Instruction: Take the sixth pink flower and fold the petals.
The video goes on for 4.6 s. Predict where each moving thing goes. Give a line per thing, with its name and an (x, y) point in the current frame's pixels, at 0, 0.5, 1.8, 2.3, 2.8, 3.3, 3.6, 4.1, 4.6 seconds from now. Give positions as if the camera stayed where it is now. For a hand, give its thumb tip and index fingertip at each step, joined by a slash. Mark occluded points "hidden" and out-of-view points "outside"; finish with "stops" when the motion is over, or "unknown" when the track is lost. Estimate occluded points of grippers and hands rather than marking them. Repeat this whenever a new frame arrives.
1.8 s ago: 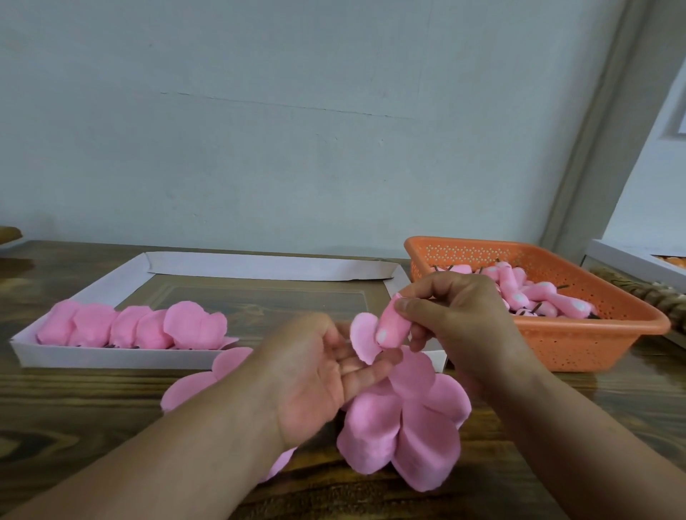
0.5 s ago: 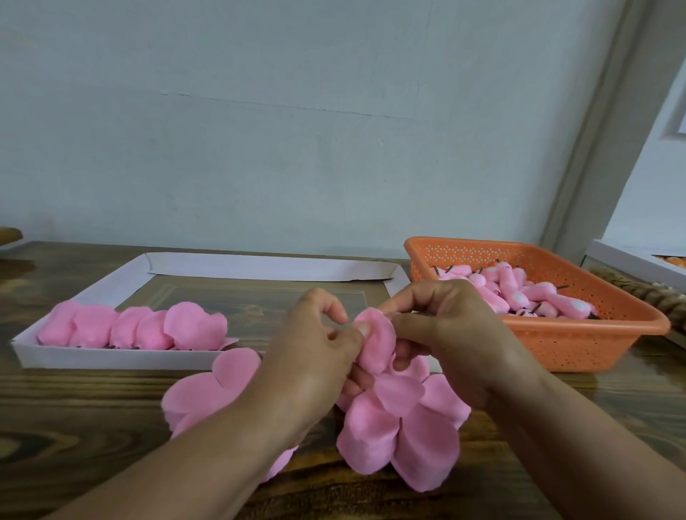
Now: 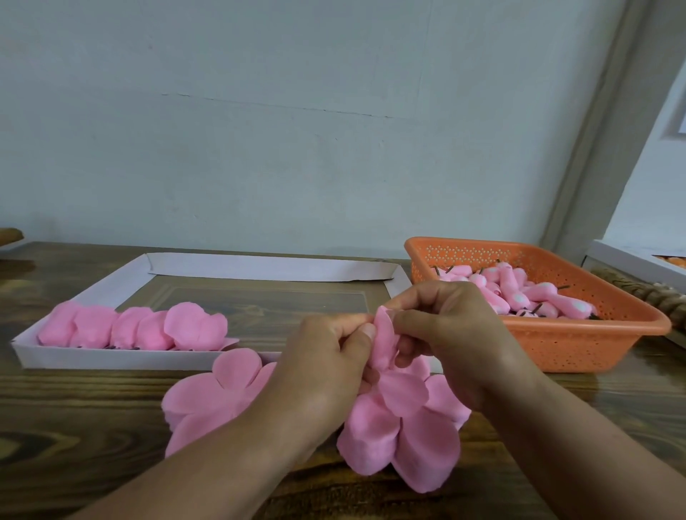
pink flower bud with wrapped petals and stem: (385, 345) (387, 339) (385, 349) (385, 358) (384, 363) (390, 369) (395, 366) (376, 315) (354, 295)
left hand: (372, 322)/(409, 338) (371, 349)/(395, 304) (389, 346)/(411, 354) (387, 354)/(400, 361) (389, 362)/(402, 377) (395, 369)/(403, 388) (400, 356)/(405, 388) (375, 304)/(396, 321) (359, 286)/(370, 300)
right hand: (379, 317)/(381, 323) (386, 308)/(388, 321) (379, 332)/(377, 332) (370, 339)/(366, 329) (382, 350)/(377, 342) (405, 378)/(371, 345) (391, 342)/(386, 342) (432, 261)/(433, 304) (402, 364)/(353, 304)

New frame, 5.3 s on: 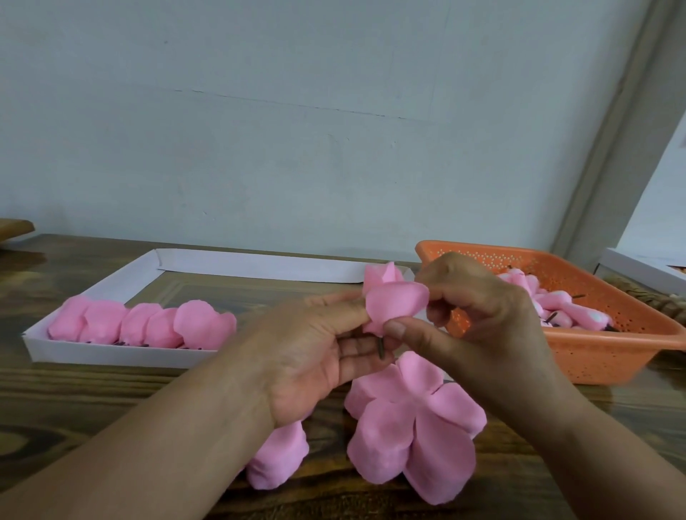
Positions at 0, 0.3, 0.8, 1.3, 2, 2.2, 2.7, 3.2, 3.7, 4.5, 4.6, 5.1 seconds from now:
pink flower bud with wrapped petals and stem: (390, 300) (398, 301) (409, 336) (410, 337) (409, 310) (406, 304) (410, 311) (414, 308) (412, 308) (410, 311) (410, 313) (412, 329)
left hand: (390, 308)/(409, 303) (395, 311)/(409, 303) (408, 344)/(422, 343) (405, 296)/(427, 345) (397, 306)/(428, 322) (396, 297)/(436, 314) (402, 307)/(442, 323) (405, 296)/(446, 323) (401, 298)/(431, 322) (397, 296)/(432, 329) (399, 298)/(436, 334) (420, 320)/(441, 355)
right hand: (385, 327)/(391, 314) (394, 317)/(395, 319) (396, 347)/(380, 315) (398, 350)/(405, 332) (464, 298)/(442, 282) (448, 330)/(424, 303) (415, 326)/(424, 333) (437, 299)/(439, 322) (403, 320)/(407, 312) (435, 343)/(413, 318) (428, 341)/(412, 312) (424, 326)/(425, 342)

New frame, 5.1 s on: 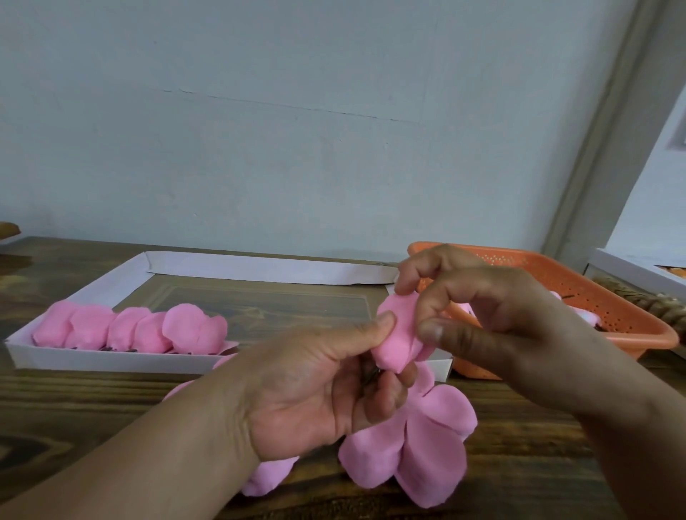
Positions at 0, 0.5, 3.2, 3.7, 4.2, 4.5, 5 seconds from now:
pink flower bud with wrapped petals and stem: (401, 332) (387, 314) (337, 306) (331, 297) (295, 267) (296, 277) (293, 263)
left hand: (408, 323)/(429, 358) (393, 311)/(421, 330) (372, 275)/(400, 331) unknown
right hand: (413, 329)/(414, 345) (398, 306)/(427, 306) (342, 329)/(349, 293) (328, 354)/(334, 360) (352, 331)/(354, 322) (411, 295)/(411, 304) (384, 367)/(370, 362)

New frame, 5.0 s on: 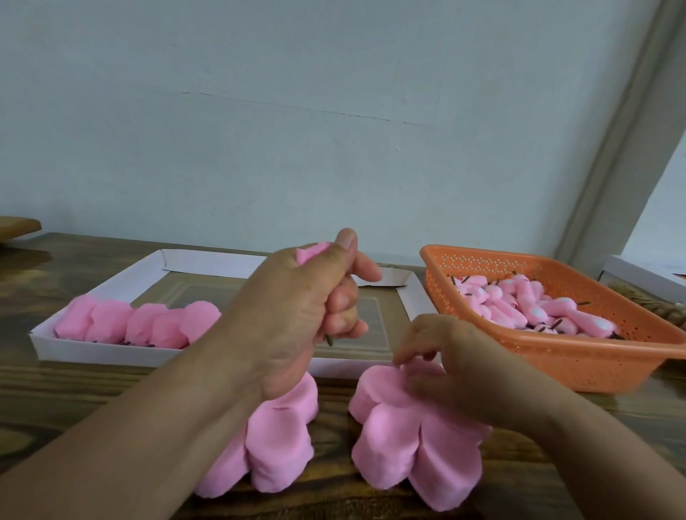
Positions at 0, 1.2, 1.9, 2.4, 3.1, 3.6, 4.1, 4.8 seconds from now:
pink flower bud with wrapped petals and stem: (315, 263) (315, 266) (323, 278) (346, 303) (384, 317) hidden hidden hidden
pink five-petal sheet: (413, 405) (409, 392) (406, 402) (406, 409) stops
left hand: (356, 233)/(383, 275) (349, 239)/(365, 281) (356, 250)/(377, 298) (367, 250)/(372, 322) (399, 269)/(453, 265) (387, 295)/(423, 270) (375, 274)/(418, 269) (396, 266)/(450, 342)
right hand: (398, 369)/(384, 364) (394, 353)/(403, 367) (377, 349)/(367, 343) (343, 354)/(361, 332) (367, 357)/(356, 326) (373, 357)/(373, 373) (352, 360)/(360, 364) (377, 338)/(384, 358)

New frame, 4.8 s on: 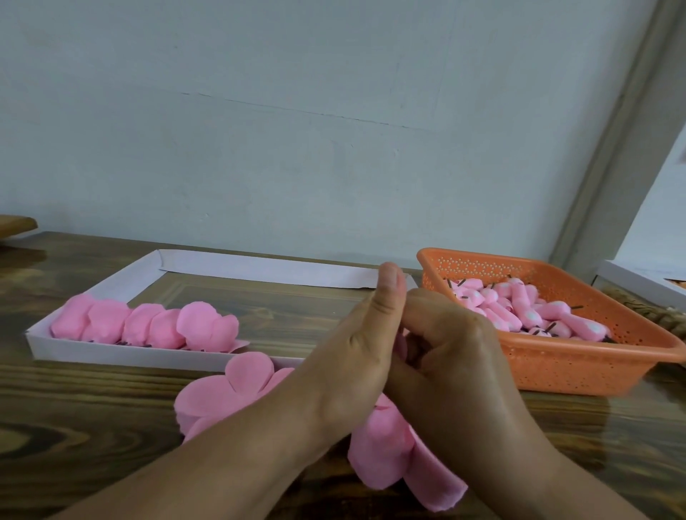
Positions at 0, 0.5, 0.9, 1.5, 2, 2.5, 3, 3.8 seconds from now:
pink flower bud with wrapped petals and stem: hidden (437, 322) (430, 327) (420, 325) (415, 315) (421, 310) (419, 311) (395, 332)
pink five-petal sheet: (388, 423) (388, 423) (407, 403) (394, 370) (402, 360) (389, 348) (394, 336) (378, 342)
left hand: (393, 269)/(446, 343) (375, 357)/(313, 379) (377, 382)/(346, 389) (368, 320)/(365, 335) (388, 303)/(408, 325) (382, 334)/(376, 329) (375, 318)/(388, 318) (373, 319)/(383, 322)
right hand: (373, 339)/(381, 359) (442, 304)/(443, 311) (434, 309)/(436, 313) (429, 307)/(430, 311) (425, 298)/(428, 301) (430, 295)/(433, 298) (423, 298)/(429, 303) (403, 329)/(404, 334)

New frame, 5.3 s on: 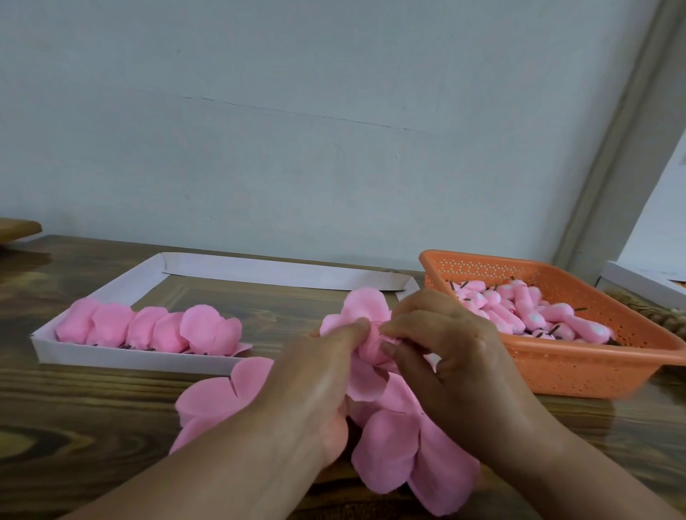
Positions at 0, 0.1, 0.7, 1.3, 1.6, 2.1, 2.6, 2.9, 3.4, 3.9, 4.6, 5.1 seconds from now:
pink flower bud with wrapped petals and stem: (375, 343) (374, 344) (384, 353) (394, 354) (396, 355) (401, 356) (398, 346) (393, 359) (397, 369) (397, 362) (403, 365) (413, 363)
pink five-petal sheet: (366, 341) (364, 341) (375, 360) (385, 363) (386, 366) (389, 370) (380, 351) (378, 361) (389, 377) (390, 377) (391, 387) (404, 389)
left hand: (372, 339)/(378, 341) (367, 334)/(370, 345) (371, 342)/(393, 357) (393, 343)/(412, 346) (395, 331)/(411, 337) (401, 344)/(414, 352) (369, 326)/(394, 345) (370, 342)/(385, 354) (393, 368)/(419, 376) (386, 311)/(410, 361) (411, 363)/(418, 363) (416, 367)/(422, 383)
right hand: (391, 338)/(379, 349) (389, 340)/(376, 351) (392, 348)/(387, 358) (400, 344)/(398, 353) (395, 343)/(397, 344) (395, 341)/(392, 344) (405, 329)/(404, 337) (400, 343)/(397, 348) (402, 353)/(400, 365) (403, 348)/(404, 354) (401, 343)/(394, 350) (426, 358)/(398, 353)

